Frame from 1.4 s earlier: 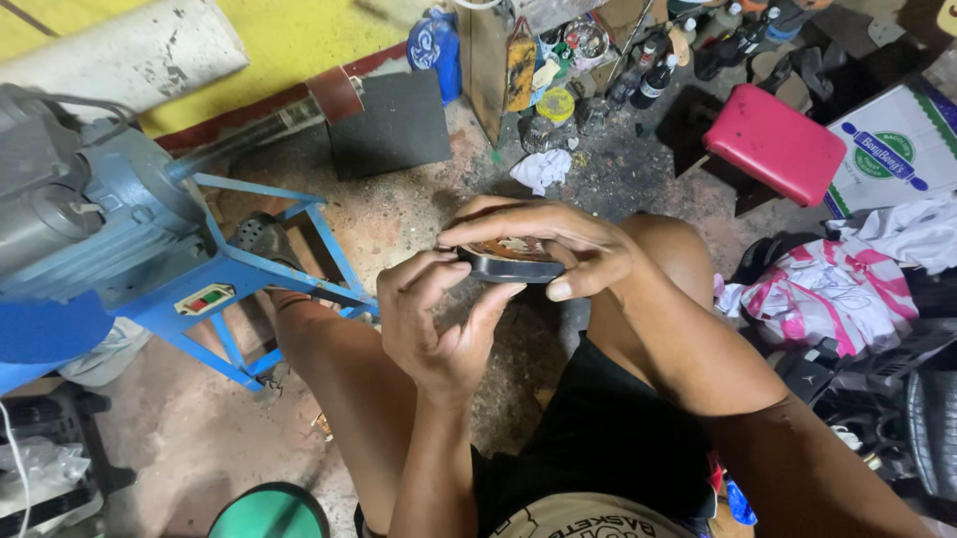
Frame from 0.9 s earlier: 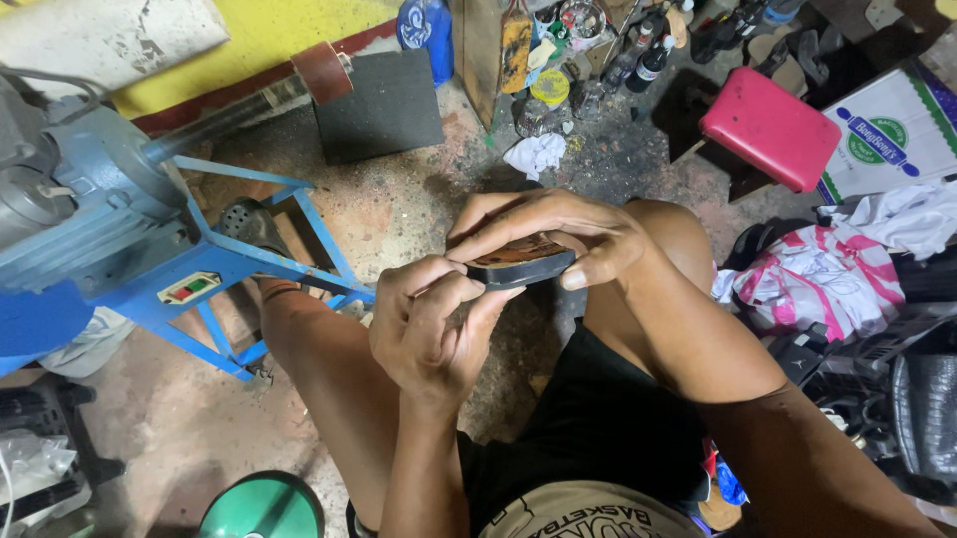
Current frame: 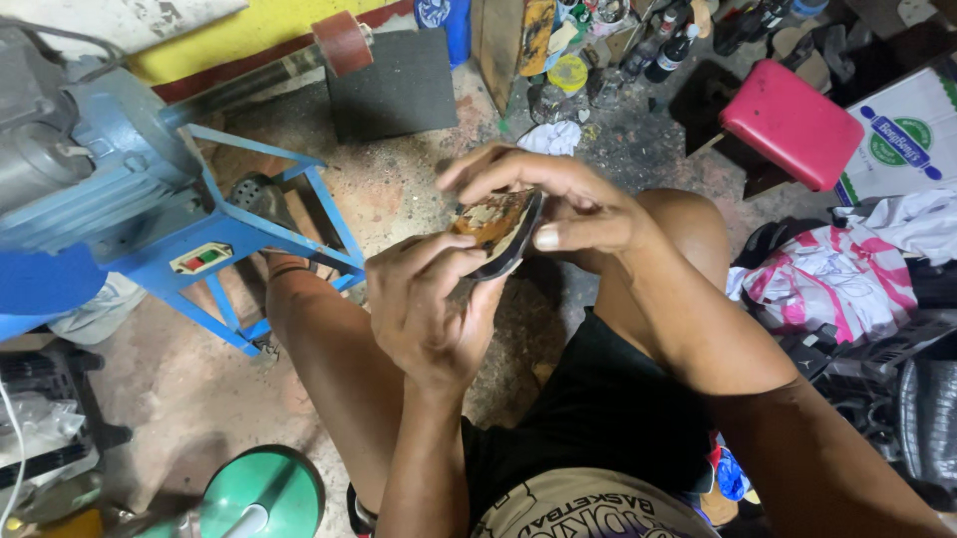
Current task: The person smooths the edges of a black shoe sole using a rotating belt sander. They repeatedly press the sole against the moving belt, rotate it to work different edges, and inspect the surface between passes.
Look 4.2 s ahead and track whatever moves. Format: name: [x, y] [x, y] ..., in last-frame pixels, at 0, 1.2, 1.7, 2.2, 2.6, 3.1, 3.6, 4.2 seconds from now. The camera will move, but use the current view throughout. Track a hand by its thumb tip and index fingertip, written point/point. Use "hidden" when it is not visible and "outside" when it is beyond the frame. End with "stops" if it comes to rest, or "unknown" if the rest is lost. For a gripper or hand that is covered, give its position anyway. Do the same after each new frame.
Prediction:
black shoe sole heel piece: [498, 232] [457, 225] [443, 214] [455, 203] [437, 216] [415, 223] [422, 214] [389, 248]
left hand: [508, 254]/[475, 254] [463, 245]/[410, 234] [450, 243]/[406, 215] [442, 244]/[429, 237] [424, 255]/[391, 259] [358, 242]/[360, 244] [380, 242]/[367, 224] [349, 223]/[365, 207]
right hand: [549, 243]/[474, 202] [505, 219]/[425, 201] [486, 177]/[405, 179] [496, 160]/[412, 195] [487, 174]/[408, 231] [470, 208]/[408, 253] [473, 171]/[453, 256] [423, 257]/[424, 257]

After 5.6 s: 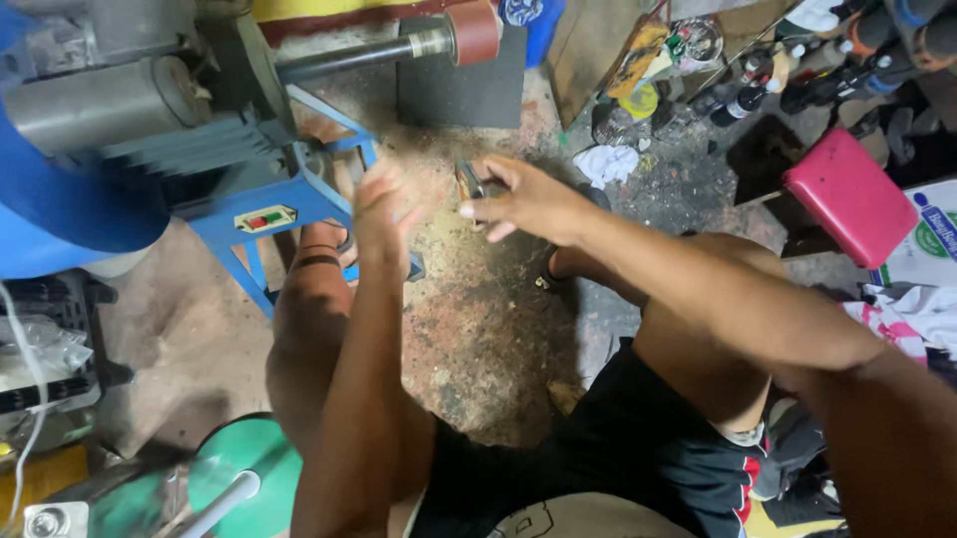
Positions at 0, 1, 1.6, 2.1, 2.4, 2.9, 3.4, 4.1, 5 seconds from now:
black shoe sole heel piece: [470, 185] [461, 117] [462, 114] stops
left hand: [403, 199]/[377, 167] [484, 140]/[457, 100] [489, 133]/[460, 95] [492, 132]/[460, 91] [491, 133]/[457, 91] [497, 130]/[452, 82] [496, 133]/[456, 88] [492, 130]/[460, 91] [500, 136]/[455, 90]
right hand: [464, 208]/[463, 182] [460, 133]/[455, 117] [458, 126]/[454, 118] [462, 128]/[459, 116] [465, 127]/[460, 112] [465, 124]/[465, 100] [464, 129]/[464, 107] stops

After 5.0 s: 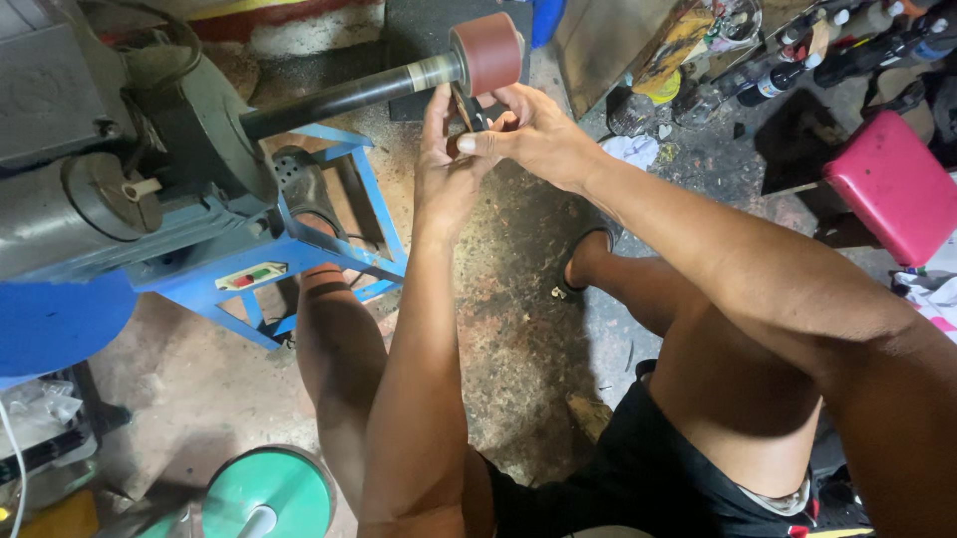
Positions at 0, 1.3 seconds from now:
left hand: [507, 142]/[450, 79] [452, 123]/[449, 87]

